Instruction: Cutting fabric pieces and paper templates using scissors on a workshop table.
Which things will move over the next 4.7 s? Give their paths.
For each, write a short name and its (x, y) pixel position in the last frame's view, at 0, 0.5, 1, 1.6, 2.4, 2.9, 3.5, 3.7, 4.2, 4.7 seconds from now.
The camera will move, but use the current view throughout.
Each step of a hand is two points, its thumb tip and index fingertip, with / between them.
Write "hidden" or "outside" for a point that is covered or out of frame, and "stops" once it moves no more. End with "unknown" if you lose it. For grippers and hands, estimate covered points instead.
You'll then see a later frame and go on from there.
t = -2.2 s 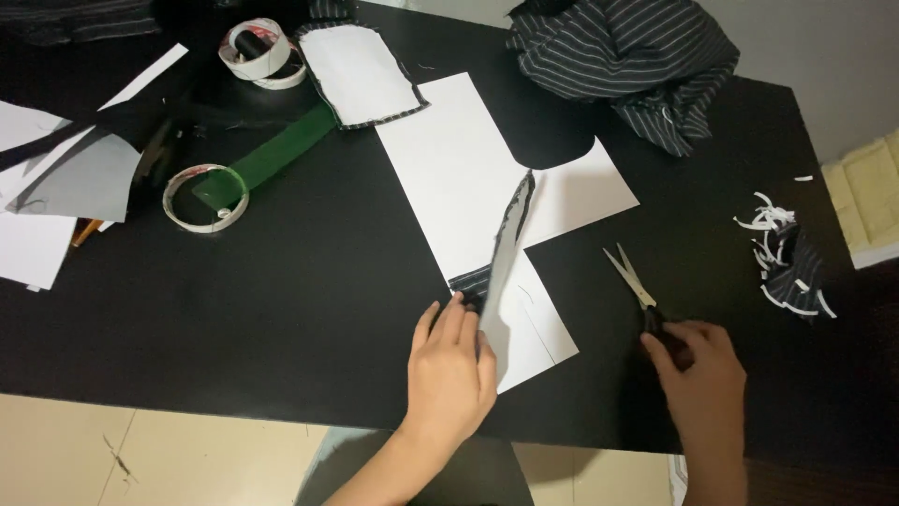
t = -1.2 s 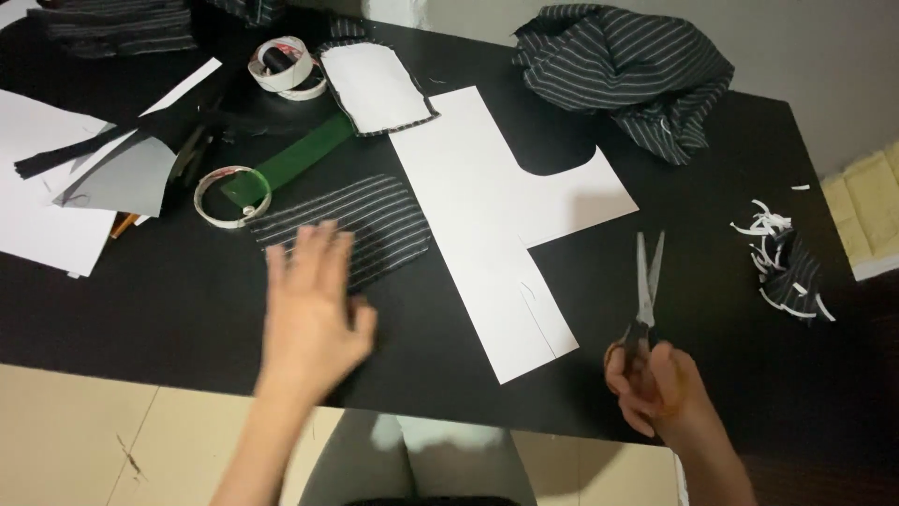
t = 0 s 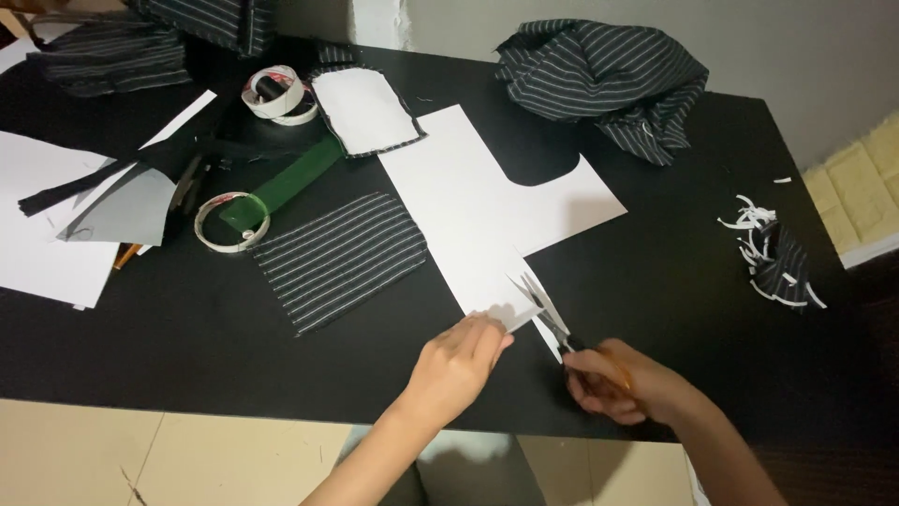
scissors with orange and black handles: (562, 335) (556, 329) (549, 321) (554, 323) (563, 328) (567, 364) (542, 311) (512, 298) (500, 291) (517, 280)
large white paper sheet with curved cutout: (489, 225) (489, 228) (489, 227) (489, 229) (492, 232) (500, 242) (479, 230) (482, 234) (472, 232) (494, 224)
left hand: (508, 337)/(491, 347) (495, 327)/(483, 343) (503, 335)/(488, 351) (511, 342)/(494, 355) (432, 298)/(440, 289) (470, 253)/(475, 240) (422, 197)/(407, 225) (421, 197)/(423, 225) (410, 190)/(408, 220) (424, 208)/(387, 230)
right hand: (561, 359)/(579, 398) (551, 348)/(579, 383) (541, 344)/(568, 379) (541, 345)/(569, 367) (547, 346)/(571, 369) (540, 367)/(548, 393) (561, 322)/(573, 368) (519, 304)/(541, 346) (525, 310)/(544, 341) (531, 296)/(547, 330)

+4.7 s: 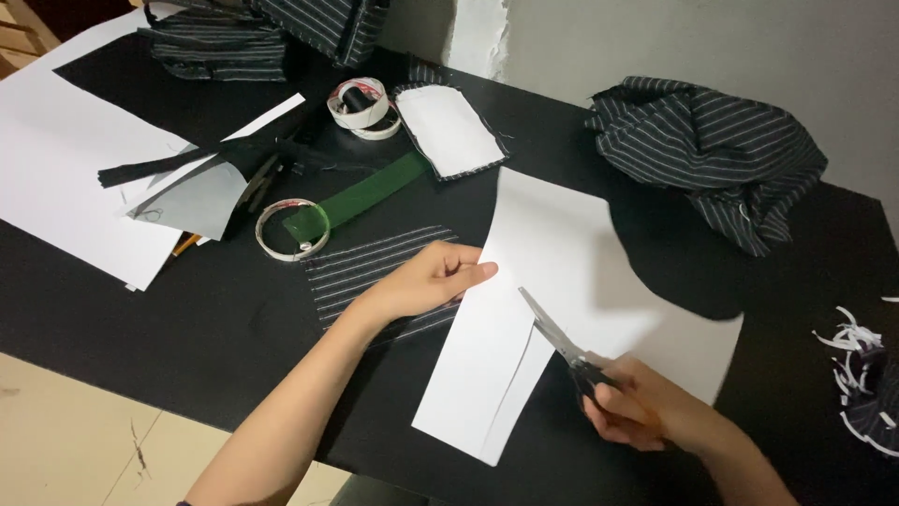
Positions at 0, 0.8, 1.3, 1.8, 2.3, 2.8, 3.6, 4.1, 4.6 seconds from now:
scissors with orange and black handles: (576, 361) (585, 403) (575, 409) (567, 403) (565, 404) (551, 399) (547, 402) (542, 395) (544, 394)
large white paper sheet with curved cutout: (569, 302) (554, 336) (550, 351) (542, 336) stops
left hand: (495, 268)/(450, 282) (489, 293)/(442, 297) (507, 285)/(452, 287) (499, 275)/(447, 284) (501, 276)/(480, 303) (500, 272)/(455, 293) (502, 280)/(466, 306) (506, 285)/(481, 312) (508, 286)/(462, 303)
right hand: (592, 387)/(599, 425) (604, 438)/(630, 456) (578, 451)/(603, 458) (560, 439)/(597, 460) (552, 438)/(591, 458) (532, 424)/(589, 453) (530, 429)/(567, 455) (522, 422)/(573, 447) (526, 419)/(581, 448)

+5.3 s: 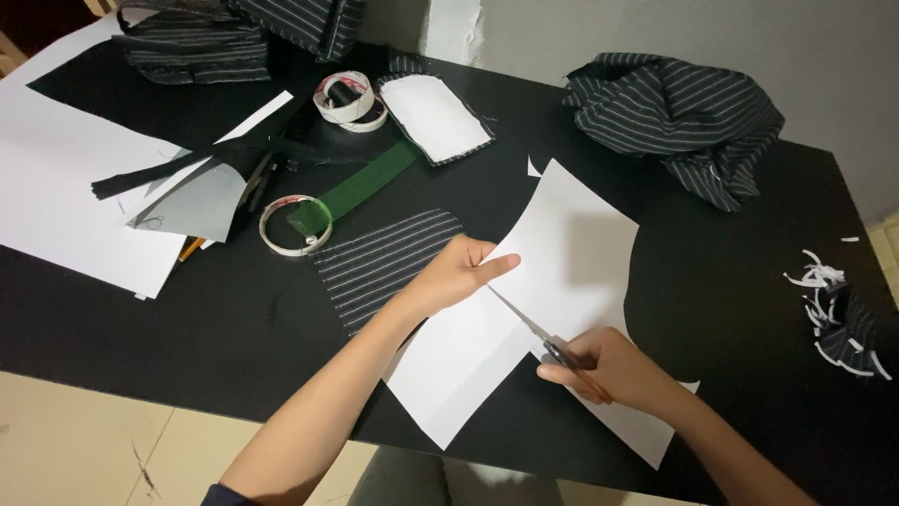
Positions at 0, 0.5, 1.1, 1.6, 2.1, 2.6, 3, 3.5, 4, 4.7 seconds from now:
scissors with orange and black handles: (549, 344) (552, 339) (561, 332) (561, 329) (559, 324) (710, 297) (749, 300) (768, 300) (770, 300) (702, 299)
large white paper sheet with curved cutout: (551, 301) (558, 295) (580, 293) (577, 294) (589, 295) (589, 295) (603, 297) (595, 291) (600, 295) (465, 128)
small white paper rectangle: hidden hidden hidden hidden (476, 338) (449, 271) stops
left hand: (518, 258)/(492, 289) (518, 260)/(481, 276) (525, 292)/(529, 295) (524, 293)/(528, 295) (526, 290)/(530, 290) (445, 219)/(426, 166) (562, 249)/(505, 211) (579, 277)/(524, 223) (575, 257)/(557, 228) (447, 177)/(427, 198)
right hand: (534, 372)/(597, 390) (538, 364)/(590, 381) (548, 358)/(596, 383) (546, 354)/(597, 377) (552, 349)/(593, 374) (707, 335)/(706, 334) (734, 326)/(732, 327) (757, 332)/(748, 334) (759, 334)/(755, 333) (709, 339)/(722, 328)

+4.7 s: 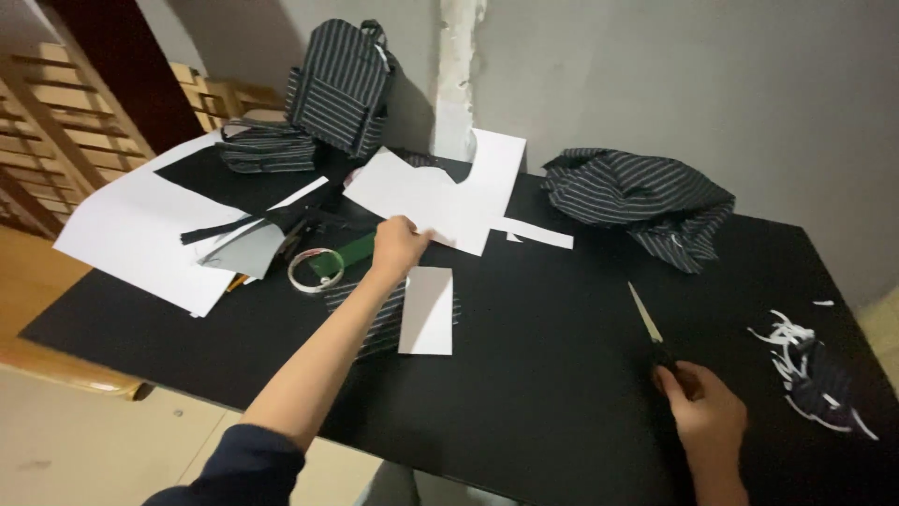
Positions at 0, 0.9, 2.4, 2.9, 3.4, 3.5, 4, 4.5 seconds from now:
rounded pinstriped fabric piece with white backing: (385, 316) (455, 312) (529, 271) (526, 271) (521, 257) (521, 259) (511, 234) (450, 221)
small white paper rectangle: (427, 311) (499, 283) (513, 338) (509, 340) (504, 335) (504, 336) (506, 329) (516, 316)
left hand: (432, 234)/(414, 249) (466, 263)/(453, 248) (480, 311)/(474, 309) (474, 306)/(466, 307) (473, 306)/(473, 300) (470, 303)/(470, 297) (454, 279)/(454, 279) (392, 242)/(387, 234)
right hand: (660, 376)/(675, 369) (527, 316)/(534, 306) (542, 329)/(540, 332) (548, 327)/(546, 333) (543, 321)/(542, 309) (544, 321)/(543, 309) (547, 310)/(547, 300) (532, 342)/(559, 299)

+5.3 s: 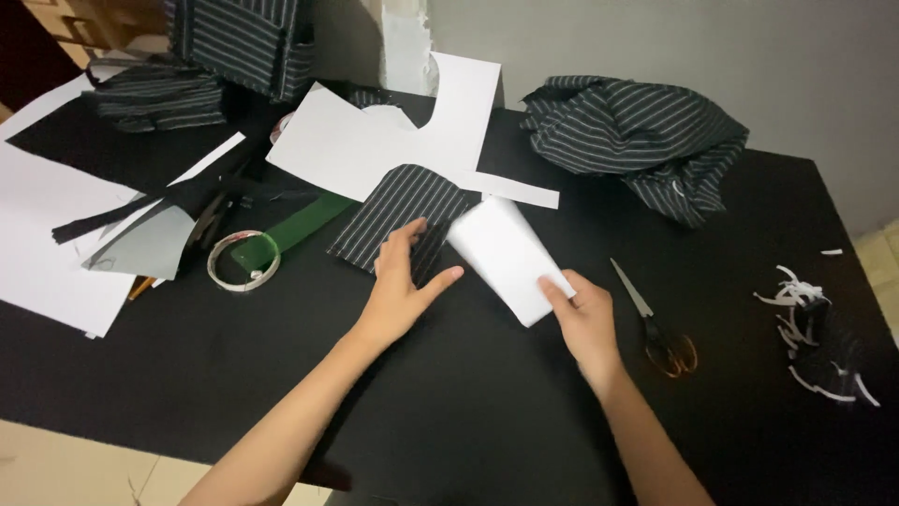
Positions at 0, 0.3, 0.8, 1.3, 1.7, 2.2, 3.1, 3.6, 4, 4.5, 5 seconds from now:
scissors with orange and black handles: (650, 319) (650, 319) (650, 319) (649, 322) (637, 275) (569, 288) (551, 305) (547, 305) (549, 302) stops
small white paper rectangle: (510, 260) (505, 248) (501, 291) (444, 228) (434, 213) (439, 219) (466, 237) (462, 232) (471, 239) stops
left hand: (466, 276)/(433, 231) (499, 305)/(490, 294) (470, 289)/(466, 273) (410, 236)/(412, 223) (413, 238)/(404, 218) (403, 233)/(409, 222) (434, 253)/(435, 232) (432, 253)/(432, 231) (441, 259)/(443, 240) (441, 255)/(436, 252) (441, 253)/(436, 250)
right hand: (537, 283)/(534, 283) (535, 281)/(514, 270) (556, 276)/(554, 273) (658, 350)/(666, 337) (649, 316)/(654, 301) (556, 306)/(545, 315) (527, 320)/(542, 345) (524, 319)/(538, 344) (526, 319)/(538, 341) (524, 310)/(539, 345) (522, 312)/(537, 347)

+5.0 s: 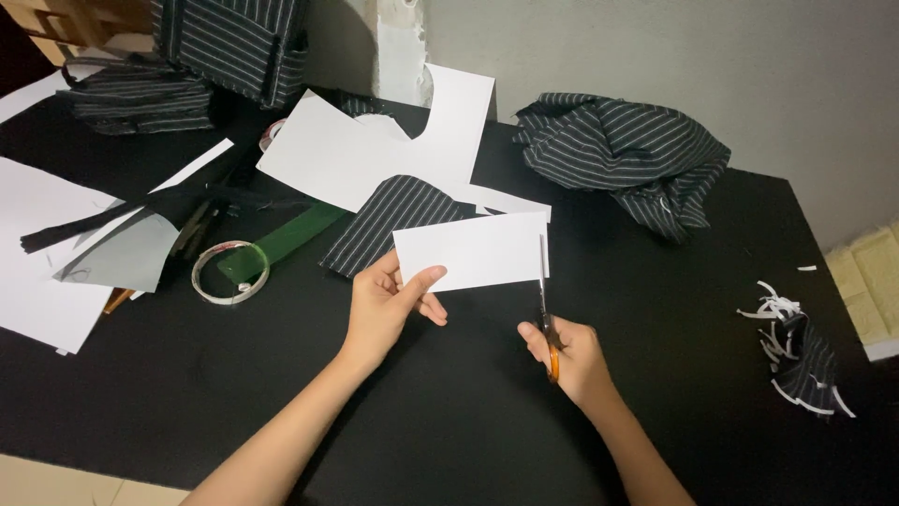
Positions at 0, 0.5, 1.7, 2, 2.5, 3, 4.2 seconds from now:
scissors with orange and black handles: (545, 309) (544, 306) (545, 308) (552, 304) (554, 302) (558, 299) (573, 286)
small white paper rectangle: (471, 254) (471, 254) (473, 254) (481, 267) (484, 267) (481, 266) (461, 303)
thin white paper offcut: hidden hidden hidden hidden hidden (556, 252) (529, 428)
left hand: (444, 268)/(438, 264) (444, 269)/(438, 266) (445, 271)/(438, 271) (452, 278)/(447, 277) (455, 281)/(449, 281) (454, 279)/(448, 280) (452, 285)/(436, 298)
right hand: (520, 326)/(535, 360) (520, 330)/(536, 364) (519, 329)/(538, 366) (523, 325)/(540, 365) (524, 320)/(545, 365) (529, 314)/(549, 361) (508, 503)/(536, 425)

